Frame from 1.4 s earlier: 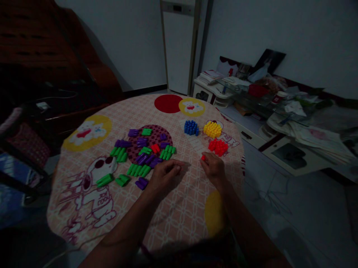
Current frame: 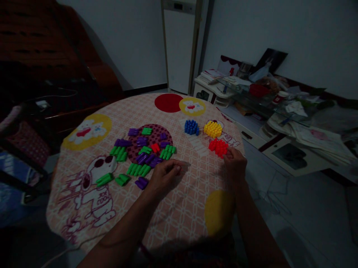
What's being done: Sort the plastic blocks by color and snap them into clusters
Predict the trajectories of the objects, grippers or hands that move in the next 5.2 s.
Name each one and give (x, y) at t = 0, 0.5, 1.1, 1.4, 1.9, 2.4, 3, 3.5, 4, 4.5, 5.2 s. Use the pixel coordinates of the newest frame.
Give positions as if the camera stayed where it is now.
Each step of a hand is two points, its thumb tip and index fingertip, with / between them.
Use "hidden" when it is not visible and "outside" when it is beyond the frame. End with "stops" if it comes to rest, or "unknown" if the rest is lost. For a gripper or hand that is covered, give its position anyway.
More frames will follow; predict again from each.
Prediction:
red block: (156, 148) (156, 148) (180, 151) (192, 152) (212, 154) (212, 148) hidden hidden hidden hidden hidden
left hand: (181, 167)/(184, 167) (181, 167)/(183, 168) (159, 150)/(162, 145) (157, 144)/(156, 143) (209, 155)/(213, 156) (212, 154)/(212, 138) (209, 154)/(211, 137) (211, 155)/(215, 140) (209, 157)/(210, 140) (191, 167)/(193, 166) (169, 161)/(171, 162)
right hand: (226, 155)/(225, 149) (225, 156)/(223, 154) (213, 159)/(211, 163) (212, 162)/(211, 166) (231, 154)/(228, 157) (223, 155)/(225, 149) (220, 155)/(224, 146) (220, 156)/(223, 146) (225, 157)/(229, 148) (197, 157)/(196, 153) (171, 153)/(172, 150)

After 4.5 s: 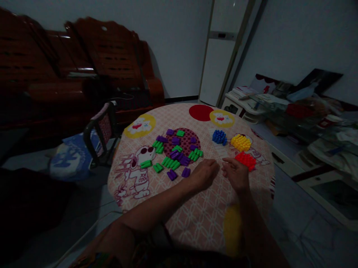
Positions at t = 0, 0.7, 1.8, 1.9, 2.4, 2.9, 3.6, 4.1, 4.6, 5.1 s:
green block: (199, 153) (197, 153) (200, 151) (204, 149) (220, 149) (220, 149) (218, 149) (219, 149) hidden hidden
long green block: (168, 163) (168, 163) (163, 159) (163, 162) (177, 153) (208, 152) (215, 150) (215, 149) hidden hidden
green block: (177, 149) (177, 149) (177, 149) (177, 149) (177, 149) (177, 149) (177, 149) (177, 149) (177, 145) (206, 147)
left hand: (215, 173)/(218, 173) (196, 162)/(197, 164) (166, 165)/(165, 155) (166, 165)/(166, 157) (181, 154)/(181, 150) (210, 157)/(209, 149) (217, 150)/(218, 150) (210, 150)/(212, 140) (176, 151)/(177, 145) (207, 149)/(208, 145)
right hand: (223, 164)/(222, 161) (198, 155)/(199, 154) (199, 154)/(201, 154) (203, 152)/(204, 156) (220, 152)/(221, 154) (220, 151)/(220, 153) (222, 148)/(219, 153) (225, 148)/(220, 151) stops

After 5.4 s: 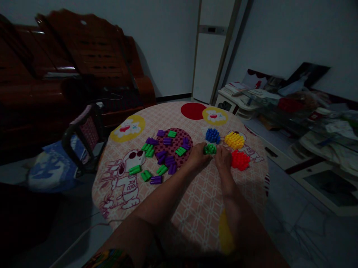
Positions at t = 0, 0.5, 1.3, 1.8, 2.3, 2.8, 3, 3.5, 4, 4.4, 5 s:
green block: (181, 151) (181, 151) (187, 151) (205, 151) (207, 151) hidden hidden hidden hidden hidden hidden
green block: (172, 134) (172, 134) (172, 134) (172, 134) (172, 134) (184, 138) (188, 139) (202, 144) (207, 145) hidden hidden
long green block: (148, 148) (148, 148) (148, 148) (148, 148) (148, 148) (148, 148) (148, 148) (148, 148) (148, 148) (151, 142) (156, 134)
left hand: (209, 156)/(207, 146) (209, 156)/(208, 142) (187, 149)/(187, 146) (211, 157)/(208, 152) (208, 157)/(209, 147) (176, 137)/(177, 132) (172, 135)/(173, 132) (198, 145)/(202, 140) (205, 145)/(208, 142) (156, 140)/(153, 135) (154, 134)/(153, 129)

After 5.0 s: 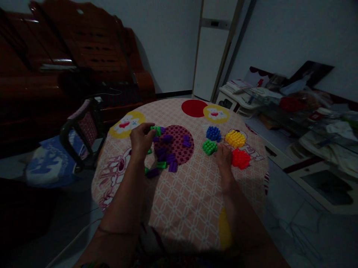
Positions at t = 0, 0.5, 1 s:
long green block: (156, 130) (211, 144) (211, 143)
left hand: (154, 130)/(154, 126) (209, 153)/(210, 152) (216, 153)/(216, 155)

